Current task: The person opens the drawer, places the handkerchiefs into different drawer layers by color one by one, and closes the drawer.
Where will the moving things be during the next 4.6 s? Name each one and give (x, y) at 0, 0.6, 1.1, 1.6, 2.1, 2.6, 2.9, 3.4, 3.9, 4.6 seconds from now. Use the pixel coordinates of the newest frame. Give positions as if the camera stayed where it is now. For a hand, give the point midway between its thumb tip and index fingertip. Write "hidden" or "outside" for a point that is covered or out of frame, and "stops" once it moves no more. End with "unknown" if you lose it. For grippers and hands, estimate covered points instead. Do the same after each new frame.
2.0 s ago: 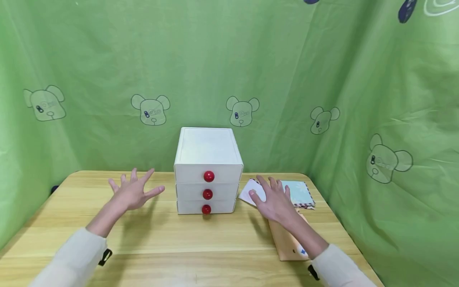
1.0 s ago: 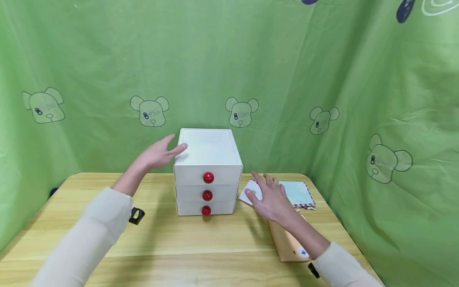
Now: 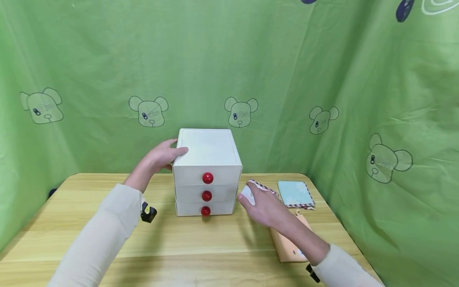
right hand: (254, 186) (244, 189) (234, 185) (223, 181) (220, 179) (218, 176) (218, 175) (217, 176) (216, 176) (217, 181)

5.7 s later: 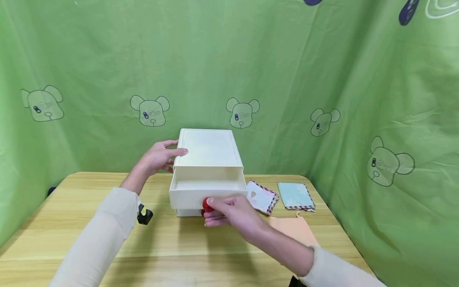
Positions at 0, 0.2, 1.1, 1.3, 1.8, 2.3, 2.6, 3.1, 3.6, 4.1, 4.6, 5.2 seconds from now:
white drawer with red knob: (209, 199) (208, 204) (209, 221) (209, 223) (210, 227) stops
right hand: (218, 203) (217, 208) (219, 227) (219, 231) (219, 235) (220, 236) (224, 240) (243, 230) (267, 182) (287, 167) (298, 181) (305, 196)

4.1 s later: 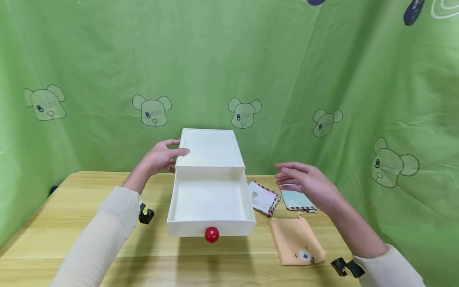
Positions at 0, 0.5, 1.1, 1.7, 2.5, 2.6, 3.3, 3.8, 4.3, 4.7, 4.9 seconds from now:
right hand: (290, 169) (301, 182) (307, 198) (312, 206) (313, 216) (312, 217) (312, 221) (311, 222) stops

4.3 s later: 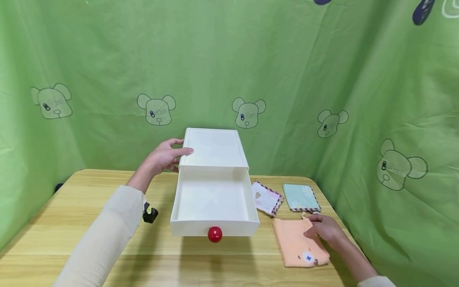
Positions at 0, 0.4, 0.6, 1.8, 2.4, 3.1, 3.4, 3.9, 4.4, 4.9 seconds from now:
orange bear handkerchief: (301, 242) (300, 242) (301, 242) (301, 242) (299, 240) (297, 238) (298, 237) (299, 228) (295, 210) (294, 191)
right hand: (316, 224) (317, 224) (317, 226) (318, 226) (319, 220) (315, 216) (315, 213) (316, 204) (313, 186) (314, 168)

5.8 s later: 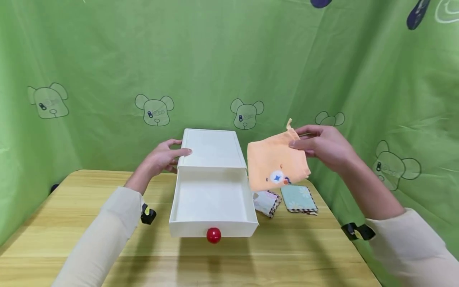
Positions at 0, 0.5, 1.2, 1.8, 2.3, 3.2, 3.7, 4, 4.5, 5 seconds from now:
orange bear handkerchief: (277, 161) (257, 167) (239, 183) (228, 189) (219, 192) (209, 196) (211, 198) stops
right hand: (301, 141) (280, 145) (261, 156) (250, 164) (242, 168) (235, 175) (235, 178) (237, 178) (240, 175) (241, 173)

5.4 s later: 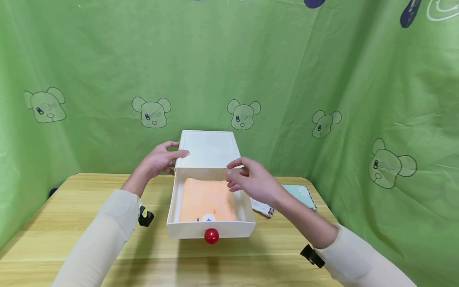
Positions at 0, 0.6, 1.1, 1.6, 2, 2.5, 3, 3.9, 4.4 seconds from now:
white drawer with red knob: (211, 230) (211, 230) (211, 230) (211, 230) (211, 230) (211, 230) (211, 226) (211, 209) (211, 199)
right hand: (238, 170) (232, 185) (228, 223) (230, 247) (225, 241) (221, 235) (220, 233) (222, 213) (222, 202)

